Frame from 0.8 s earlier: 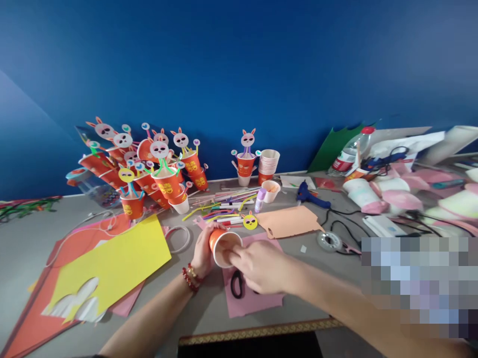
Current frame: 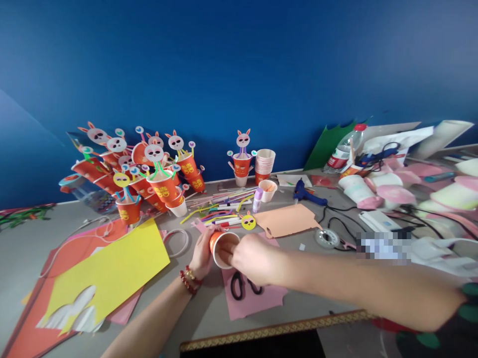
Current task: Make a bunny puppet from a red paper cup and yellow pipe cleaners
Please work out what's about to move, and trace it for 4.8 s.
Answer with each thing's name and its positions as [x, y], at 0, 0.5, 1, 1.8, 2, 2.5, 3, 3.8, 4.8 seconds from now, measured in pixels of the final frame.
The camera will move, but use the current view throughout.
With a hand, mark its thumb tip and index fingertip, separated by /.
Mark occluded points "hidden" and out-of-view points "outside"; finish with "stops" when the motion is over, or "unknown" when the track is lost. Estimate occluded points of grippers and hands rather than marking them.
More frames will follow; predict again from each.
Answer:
red paper cup: [224, 248] [224, 248] [224, 248] [221, 235] [230, 237] [234, 235] [231, 234] [210, 225] [207, 223]
black-handled scissors: [243, 279] [243, 279] [243, 279] [243, 279] [243, 279] [243, 279] [243, 279] [239, 275] [258, 240]
right hand: [252, 272]/[237, 263] [249, 264]/[241, 263] [247, 265]/[239, 261] [238, 243]/[237, 246] [245, 221]/[242, 228] [243, 232]/[240, 214] [249, 230]/[241, 216] [244, 274]/[236, 272] [257, 233]/[261, 229]

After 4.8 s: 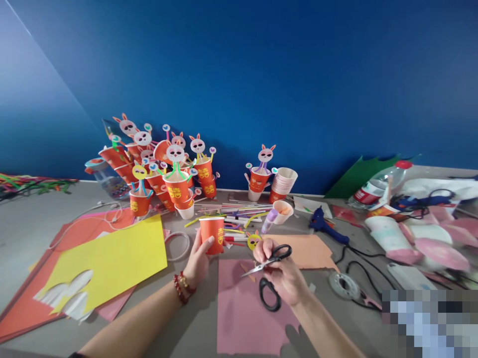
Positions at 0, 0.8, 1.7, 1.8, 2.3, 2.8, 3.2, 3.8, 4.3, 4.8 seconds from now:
red paper cup: [212, 235] [224, 260] [226, 248] [221, 241] [223, 239] [238, 258] [242, 268] [252, 246] [253, 246] [252, 242]
black-handled scissors: [265, 270] [263, 273] [262, 251] [273, 253] [275, 264] [278, 280] [275, 279] [303, 294] [293, 290] [288, 284]
left hand: [214, 236]/[216, 227] [213, 254]/[241, 261] [220, 253]/[231, 236] [218, 242]/[230, 234] [220, 238]/[231, 236] [244, 279]/[235, 237] [245, 278]/[248, 254] [249, 243]/[251, 246] stops
right hand: [266, 262]/[270, 258] [263, 256]/[267, 261] [254, 247]/[257, 265] [260, 245]/[262, 261] [260, 252]/[264, 253] [258, 262]/[252, 242] [257, 258]/[244, 245] [274, 263]/[262, 253] [265, 265]/[256, 259] [264, 262]/[254, 255]

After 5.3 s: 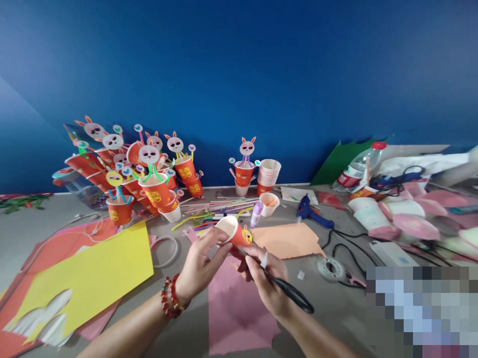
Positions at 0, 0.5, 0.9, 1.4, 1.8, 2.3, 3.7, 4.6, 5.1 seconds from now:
red paper cup: [235, 237] [229, 234] [223, 232] [220, 234] [220, 235] [222, 232] [222, 232] [223, 231] [229, 234]
black-handled scissors: [272, 276] [270, 274] [265, 264] [264, 264] [266, 276] [264, 262] [266, 262] [264, 259] [268, 273]
right hand: [248, 257]/[236, 251] [245, 255]/[233, 252] [247, 248]/[233, 253] [244, 250]/[232, 255] [241, 257]/[230, 253] [246, 247]/[234, 250] [246, 248]/[235, 254] [248, 242]/[239, 248] [248, 252]/[238, 252]

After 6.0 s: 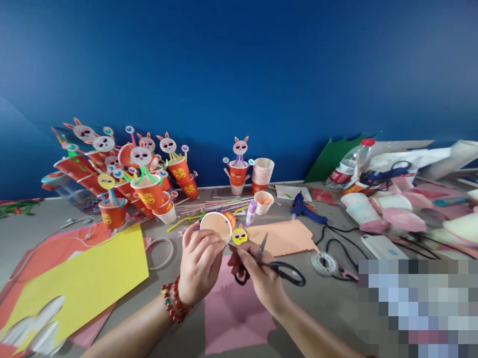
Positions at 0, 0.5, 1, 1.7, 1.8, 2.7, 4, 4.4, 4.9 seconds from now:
red paper cup: [219, 228] [222, 227] [223, 220] [226, 220] [229, 221] [230, 222] [233, 225] [232, 224] [216, 235]
black-handled scissors: [262, 264] [262, 278] [262, 272] [262, 263] [262, 267] [256, 271] [258, 271] [257, 264] [258, 275]
left hand: [219, 246]/[228, 248] [222, 245]/[230, 247] [223, 242]/[228, 244] [225, 244]/[230, 249] [226, 243]/[228, 246] [227, 244]/[228, 247] [230, 248]/[232, 249] [231, 249]/[232, 253] [221, 245]/[218, 213]
right hand: [239, 249]/[231, 259] [238, 257]/[229, 251] [239, 251]/[230, 246] [239, 249]/[231, 255] [238, 249]/[230, 252] [236, 250]/[234, 256] [237, 250]/[237, 260] [238, 249]/[234, 263] [234, 259]/[236, 274]

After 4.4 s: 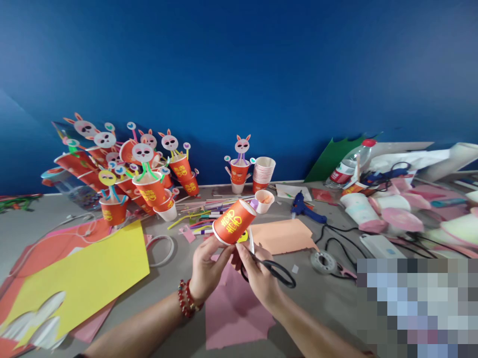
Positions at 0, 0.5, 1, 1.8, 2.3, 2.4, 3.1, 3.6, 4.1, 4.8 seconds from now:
red paper cup: [234, 222] [217, 233] [216, 239] [218, 236] [221, 239] [220, 239] [220, 239] [219, 233] [218, 244] [227, 253]
black-handled scissors: [258, 262] [259, 272] [261, 268] [261, 266] [260, 276] [258, 276] [256, 258] [262, 267] [257, 268] [265, 253]
left hand: [232, 246]/[233, 250] [223, 242]/[220, 211] [225, 257]/[225, 219] [224, 248]/[222, 223] [227, 234]/[228, 227] [228, 233]/[230, 227] [228, 254]/[224, 219] [201, 236]/[227, 219] [215, 226]/[231, 223] [227, 263]/[238, 232]
right hand: [240, 246]/[235, 260] [236, 256]/[237, 270] [235, 258]/[234, 275] [237, 253]/[238, 272] [239, 261]/[243, 272] [239, 261]/[244, 272] [237, 250]/[236, 271] [243, 250]/[246, 266] [245, 242]/[240, 243] [246, 241]/[245, 261]

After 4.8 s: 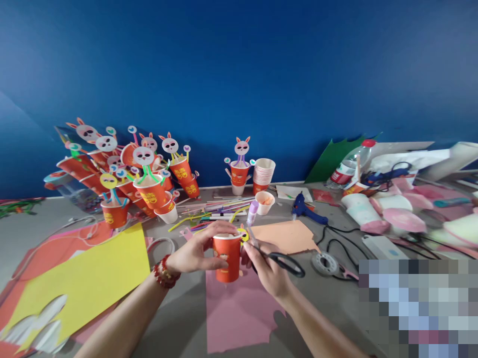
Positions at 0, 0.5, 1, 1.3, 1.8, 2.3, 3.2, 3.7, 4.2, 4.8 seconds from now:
red paper cup: [227, 256] [221, 256] [220, 260] [221, 260] [229, 252] [229, 243] [223, 231] [219, 228] [220, 233] [220, 237]
black-handled scissors: [266, 256] [258, 267] [261, 266] [260, 258] [262, 266] [261, 267] [259, 266] [259, 260] stops
left hand: [227, 266]/[238, 234] [226, 235]/[232, 228] [228, 246]/[231, 231] [226, 251]/[233, 228] [232, 258]/[237, 226] [235, 258]/[235, 227] [223, 241]/[221, 208] [226, 247]/[209, 203] [225, 248]/[207, 210] [226, 247]/[217, 209]
right hand: [247, 243]/[245, 263] [245, 246]/[241, 255] [242, 250]/[241, 263] [242, 246]/[242, 269] [243, 251]/[246, 267] [241, 252]/[244, 272] [236, 254]/[239, 276] [242, 244]/[232, 266] [241, 245]/[235, 270] [239, 251]/[239, 274]

